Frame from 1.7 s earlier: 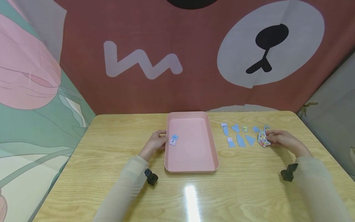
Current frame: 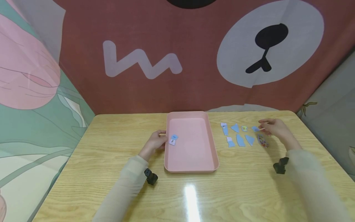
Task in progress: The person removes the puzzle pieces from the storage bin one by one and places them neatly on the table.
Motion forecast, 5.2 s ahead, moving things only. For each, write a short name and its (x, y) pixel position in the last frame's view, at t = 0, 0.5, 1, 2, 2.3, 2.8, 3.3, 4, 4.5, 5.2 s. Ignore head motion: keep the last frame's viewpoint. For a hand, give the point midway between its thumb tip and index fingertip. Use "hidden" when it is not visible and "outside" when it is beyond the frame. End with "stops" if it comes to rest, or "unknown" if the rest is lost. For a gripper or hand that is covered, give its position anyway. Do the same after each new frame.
right hand: (262, 122) (228, 115) (200, 118) (182, 129) (179, 132) (178, 136) (175, 138) (175, 139) (176, 139) (179, 132)

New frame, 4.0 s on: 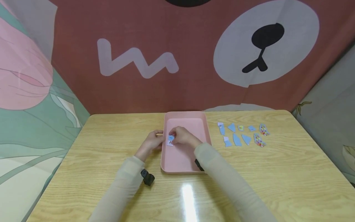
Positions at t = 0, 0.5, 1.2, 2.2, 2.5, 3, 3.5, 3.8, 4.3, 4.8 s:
blue and white puzzle piece: (170, 141) (171, 140) (173, 134) (182, 123) (186, 122) (198, 119) (217, 120) (229, 121) (246, 126) (260, 132)
right hand: (172, 139) (173, 139) (175, 131) (184, 120) (189, 119) (201, 117) (220, 117) (231, 118) (249, 123) (261, 128)

